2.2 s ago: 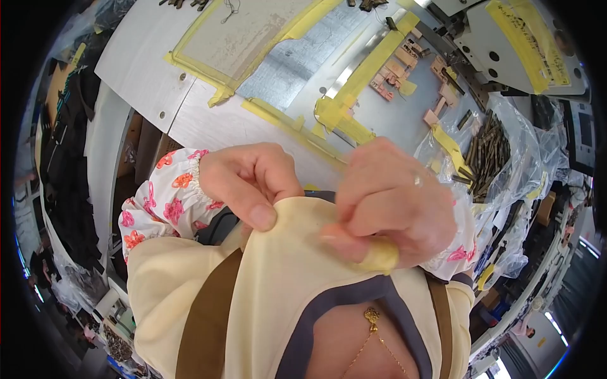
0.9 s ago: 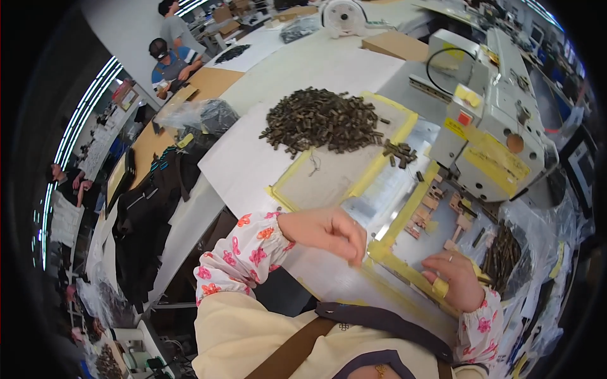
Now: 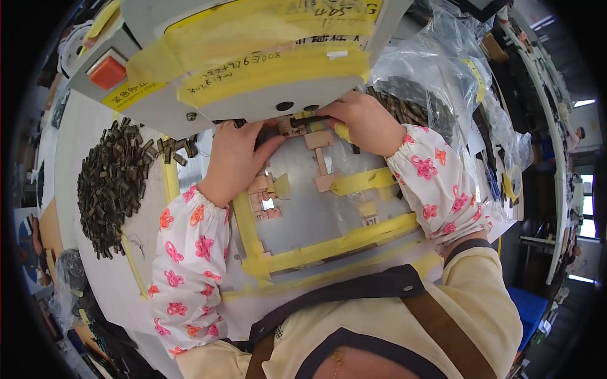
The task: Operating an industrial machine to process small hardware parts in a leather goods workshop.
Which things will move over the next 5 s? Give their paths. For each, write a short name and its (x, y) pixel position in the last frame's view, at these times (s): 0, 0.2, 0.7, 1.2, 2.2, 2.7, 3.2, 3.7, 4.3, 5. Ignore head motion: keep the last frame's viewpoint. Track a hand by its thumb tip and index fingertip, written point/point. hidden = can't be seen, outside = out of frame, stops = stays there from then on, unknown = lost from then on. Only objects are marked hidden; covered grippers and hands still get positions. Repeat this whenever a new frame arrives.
dark olive strap strip: (307, 120) (302, 121) (302, 121) (301, 120) (321, 127) (306, 122) (290, 117) stops
left hand: (273, 134)/(267, 122) (272, 134)/(267, 130) (260, 130)/(267, 122) (259, 131)/(271, 122) (287, 141)/(299, 127) (289, 136)/(305, 121) (267, 140)/(280, 127) (264, 144)/(277, 133) (263, 139)/(282, 121) (261, 136)/(279, 121)
right hand: (333, 123)/(324, 113) (335, 122)/(320, 115) (332, 119)/(322, 116) (331, 121)/(321, 117) (334, 122)/(320, 117) (325, 123)/(313, 115) (316, 119)/(305, 116) (319, 129)/(302, 124) (312, 124)/(298, 119) (317, 125)/(300, 121)

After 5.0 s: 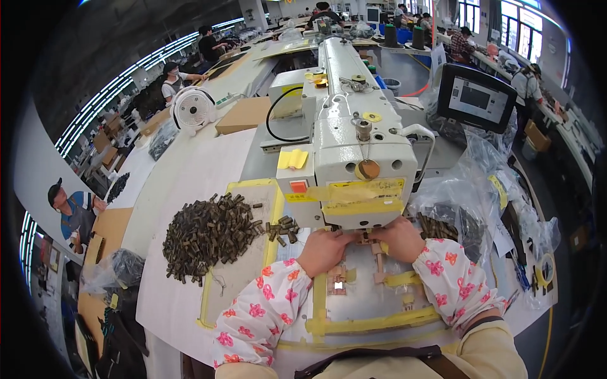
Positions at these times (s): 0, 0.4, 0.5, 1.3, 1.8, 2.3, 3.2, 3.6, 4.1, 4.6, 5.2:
dark olive strap strip: (406, 257) (406, 257) (406, 257) (406, 257) (397, 249) (372, 232) (373, 231) (371, 235) (373, 235) (365, 235) (370, 239)
left hand: (341, 243)/(355, 235) (339, 242)/(353, 235) (339, 242)/(353, 236) (331, 238)/(341, 233) (328, 238)/(333, 229) (344, 234)/(346, 229) (348, 242)/(358, 235) (347, 244)/(356, 236) (348, 241)/(364, 235) (344, 243)/(355, 238) (343, 245)/(363, 238)
right hand: (381, 241)/(370, 237) (382, 240)/(370, 237) (382, 240)/(370, 237) (394, 233)/(384, 225) (410, 241)/(397, 237) (389, 237)/(385, 231) (389, 234)/(383, 229) (386, 239)/(382, 233) (389, 236)/(378, 231) (382, 240)/(373, 231) (381, 241)/(373, 237)

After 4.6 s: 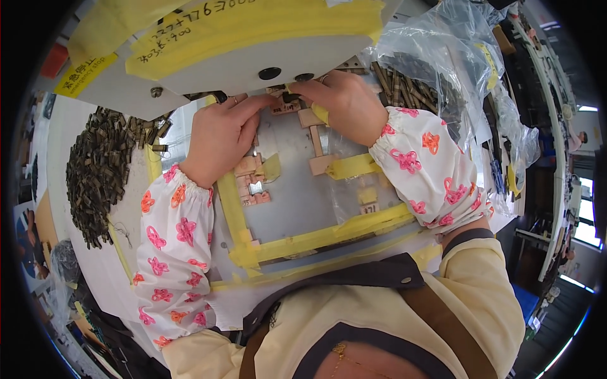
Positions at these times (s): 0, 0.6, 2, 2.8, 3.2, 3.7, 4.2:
left hand: (255, 114)/(272, 104) (254, 117)/(285, 101) (249, 124)/(270, 99) (242, 112)/(267, 94) (244, 110)/(270, 93) (181, 128)/(192, 113) (159, 133)/(152, 119)
right hand: (316, 101)/(300, 89) (316, 104)/(301, 99) (315, 102)/(304, 101) (314, 96)/(296, 94) (318, 97)/(297, 93) (390, 93)/(380, 80) (378, 87)/(381, 76)

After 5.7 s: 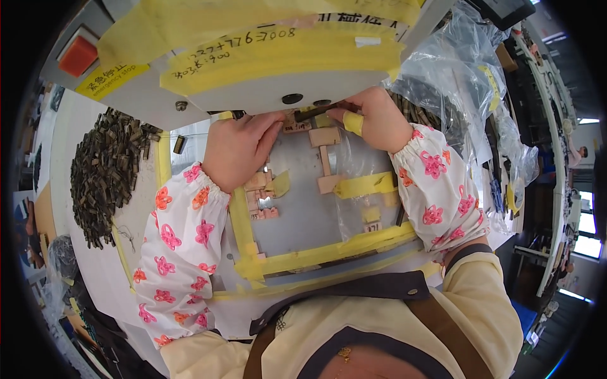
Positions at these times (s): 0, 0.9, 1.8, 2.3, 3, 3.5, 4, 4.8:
dark olive strap strip: (314, 112) (311, 117) (305, 118) (298, 113) (298, 109) (246, 119) (192, 133) (192, 133)
dark olive strap strip: hidden hidden hidden hidden hidden hidden (387, 106) (309, 117)
left hand: (273, 125)/(278, 116) (273, 130)/(295, 120) (267, 133)/(294, 121) (254, 123)/(277, 114) (256, 123)/(278, 114) (240, 128)/(244, 119) (264, 129)/(273, 113) (274, 119)/(276, 110)
right hand: (334, 115)/(329, 108) (327, 118)/(317, 114) (323, 123)/(311, 118) (325, 118)/(312, 114) (327, 115)/(308, 113) (376, 101)/(367, 93) (399, 108)/(390, 102) (328, 119)/(326, 110)

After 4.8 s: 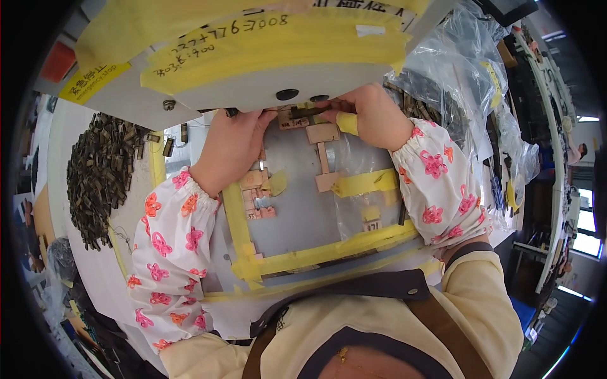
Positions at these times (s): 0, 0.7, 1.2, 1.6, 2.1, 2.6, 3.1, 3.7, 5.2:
dark olive strap strip: (306, 112) (308, 111) (295, 112) (297, 111) (295, 105) (294, 105) (295, 105) hidden (199, 122)
dark olive strap strip: hidden hidden hidden hidden hidden hidden hidden (380, 103) (309, 110)
left hand: (270, 115)/(272, 105) (268, 127)/(293, 116) (258, 122)/(276, 117) (266, 130)/(285, 118) (255, 123)/(284, 105) (257, 128)/(281, 111) (255, 124)/(281, 109) (190, 117)/(188, 116) (258, 129)/(265, 111)
right hand: (325, 115)/(323, 105) (333, 117)/(320, 107) (326, 120)/(310, 113) (324, 116)/(307, 111) (329, 115)/(310, 110) (327, 112)/(307, 110) (329, 113)/(308, 111) (385, 103)/(378, 93) (331, 113)/(326, 106)

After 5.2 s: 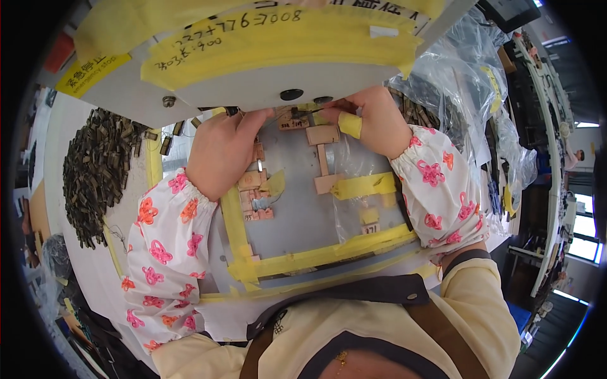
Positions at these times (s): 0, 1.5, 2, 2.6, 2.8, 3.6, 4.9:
dark olive strap strip: (307, 112) (304, 114) (302, 114) (293, 112) (295, 112) (293, 113) (290, 105)
left hand: (255, 130)/(263, 112) (255, 131)/(277, 116) (257, 129)/(280, 115) (263, 131)/(283, 120) (262, 131)/(282, 120) (255, 134)/(279, 114) (252, 127)/(275, 109)
right hand: (329, 115)/(324, 108) (338, 118)/(329, 110) (335, 118)/(326, 111) (321, 120)/(307, 115) (324, 122)/(309, 118) (320, 123)/(311, 119) (319, 116)/(309, 113)

